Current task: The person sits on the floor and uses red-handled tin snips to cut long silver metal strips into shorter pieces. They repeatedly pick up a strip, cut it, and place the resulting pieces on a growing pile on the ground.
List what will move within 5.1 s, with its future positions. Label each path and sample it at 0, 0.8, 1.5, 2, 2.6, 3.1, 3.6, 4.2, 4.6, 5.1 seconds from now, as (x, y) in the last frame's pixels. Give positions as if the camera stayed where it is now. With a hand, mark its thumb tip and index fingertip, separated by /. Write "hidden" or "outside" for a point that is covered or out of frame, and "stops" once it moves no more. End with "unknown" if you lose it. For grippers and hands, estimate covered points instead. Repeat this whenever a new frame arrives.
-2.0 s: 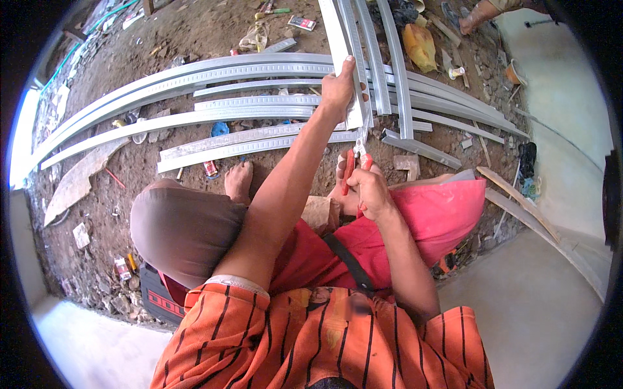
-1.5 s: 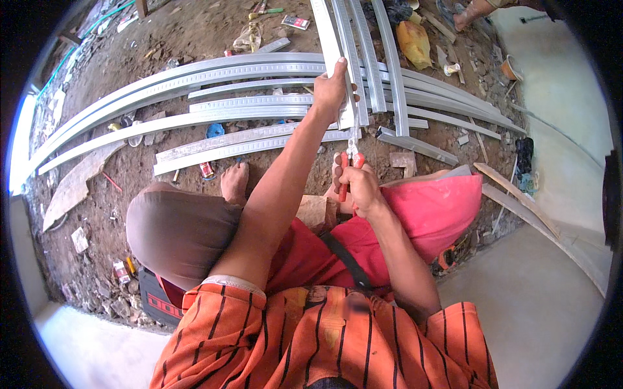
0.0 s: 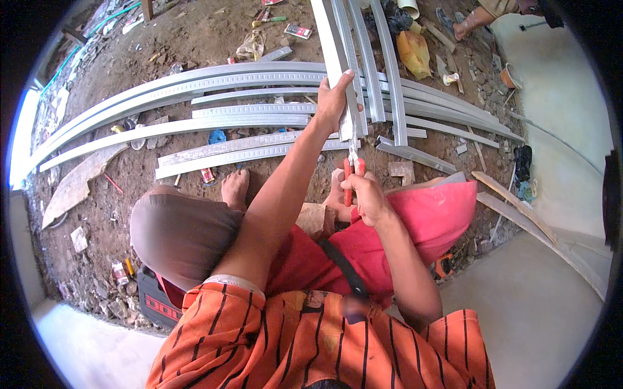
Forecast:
left hand: (351, 71)/(346, 80) (329, 68)/(347, 77) (324, 65)/(341, 75) stops
right hand: (344, 179)/(344, 183) (345, 180)/(337, 172) (346, 182)/(340, 169) (341, 182)/(332, 173) (342, 182)/(331, 167) (343, 183)/(335, 165) (347, 189)/(339, 175) (339, 181)/(334, 170) (336, 183)/(329, 171) (340, 178)/(328, 164)

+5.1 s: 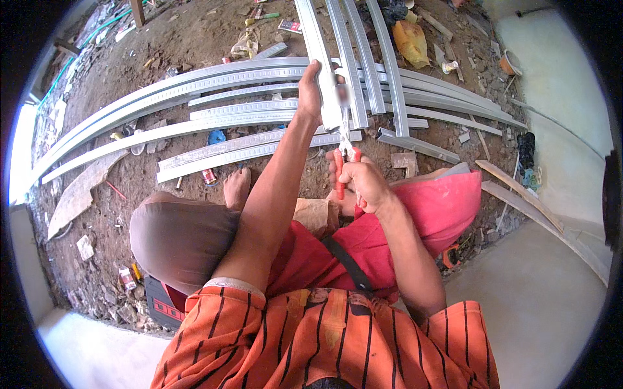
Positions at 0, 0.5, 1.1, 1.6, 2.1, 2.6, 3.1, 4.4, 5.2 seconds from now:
red-handled tin snips: (346, 148) (341, 148) (345, 145) (340, 146) (350, 142) (354, 140) (370, 143) (348, 145) (347, 133)
long silver metal strip: (317, 49) (315, 48) (319, 47) (315, 47) (317, 5) (318, 6) (323, 6) (318, 6) (308, 16)
left hand: (316, 60)/(336, 66) (313, 62)/(334, 67) (318, 63)/(338, 71) (316, 62)/(336, 67) (322, 62)/(338, 68) (325, 62)/(346, 68) (336, 59)/(348, 63) (317, 29)/(338, 44) (311, 40)/(329, 56)
right hand: (341, 173)/(328, 160) (334, 174)/(327, 164) (335, 169)/(326, 157) (329, 162)/(323, 160) (335, 166)/(328, 154) (350, 156)/(334, 149) (378, 163)/(356, 154) (339, 175)/(331, 156) (346, 166)/(329, 151)

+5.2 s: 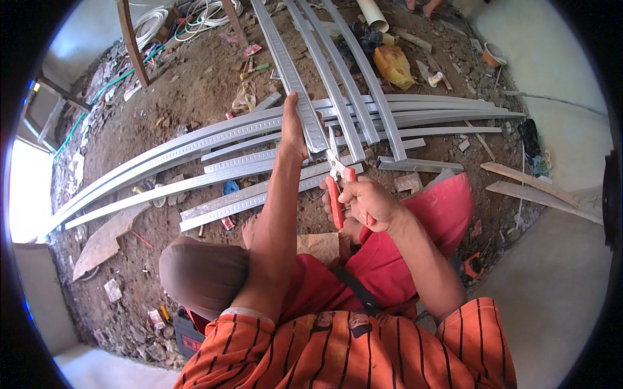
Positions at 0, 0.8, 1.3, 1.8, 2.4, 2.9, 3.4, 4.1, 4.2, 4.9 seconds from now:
red-handled tin snips: (338, 169) (330, 180) (329, 181) (327, 178) (329, 175) (327, 173) (333, 214) (327, 184) stops
long silver metal strip: (287, 70) (287, 85) (295, 103) (297, 105) (295, 87) (290, 75) (288, 71) (282, 74) (283, 74) (285, 82)
left hand: (294, 91)/(313, 102) (287, 104)/(313, 104) (289, 111)/(314, 110) (292, 111)/(315, 109) (295, 107)/(319, 106) (290, 102)/(308, 105) (283, 98)/(307, 95) (285, 100)/(304, 94) (286, 100)/(305, 95) (282, 105)/(307, 103)
right hand: (341, 198)/(326, 188) (331, 209)/(322, 198) (331, 208)/(321, 199) (327, 200)/(314, 190) (324, 197)/(315, 189) (322, 200)/(312, 192) (330, 233)/(322, 228) (321, 207)/(314, 200) stops

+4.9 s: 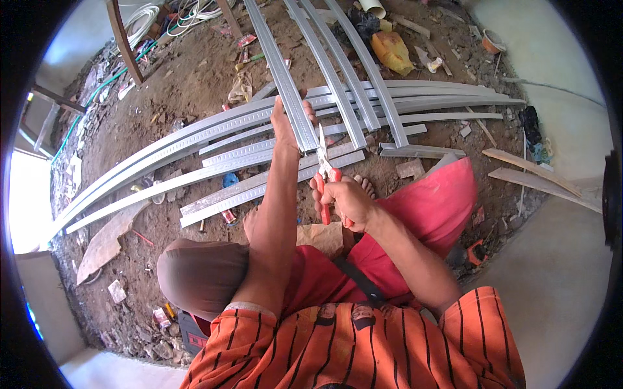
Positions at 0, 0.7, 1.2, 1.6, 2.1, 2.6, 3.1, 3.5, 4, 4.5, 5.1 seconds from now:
red-handled tin snips: (325, 168) (324, 168) (327, 166) (317, 211) (415, 97) (375, 37) (336, 73) (288, 95) (297, 88) (364, 65) (319, 124)
long silver metal strip: (279, 70) (280, 72) (277, 57) (266, 46) (261, 28) (256, 32) (260, 41) (262, 46) (265, 49) (280, 44) (302, 56)
left hand: (278, 94)/(303, 90) (282, 99)/(304, 97) (286, 103)/(309, 100) (272, 99)/(298, 95) (249, 67)/(284, 56) (240, 80)/(278, 62) (247, 74)/(286, 51) (253, 73)/(283, 57) (260, 77)/(295, 64) (291, 61)/(319, 70) (336, 91)/(339, 94)
right hand: (325, 198)/(313, 187) (324, 195)/(311, 188) (325, 189)/(314, 183) (325, 231)/(299, 222) (417, 125)/(402, 83) (370, 55)/(365, 45) (328, 109)/(326, 81) (296, 123)/(295, 85) (303, 119)/(299, 89) (350, 111)/(349, 74) (343, 130)/(331, 106)

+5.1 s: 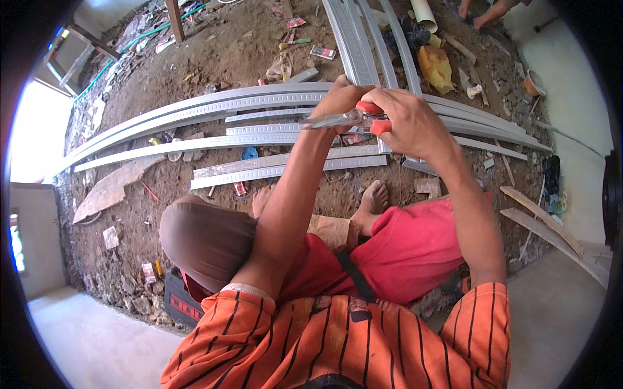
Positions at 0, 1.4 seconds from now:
red-handled tin snips: (354, 118) (372, 72)
long silver metal strip: (352, 49) (324, 17)
left hand: (378, 91)/(379, 94) (315, 29)/(340, 43)
right hand: (376, 130)/(370, 103) (388, 84)/(385, 56)

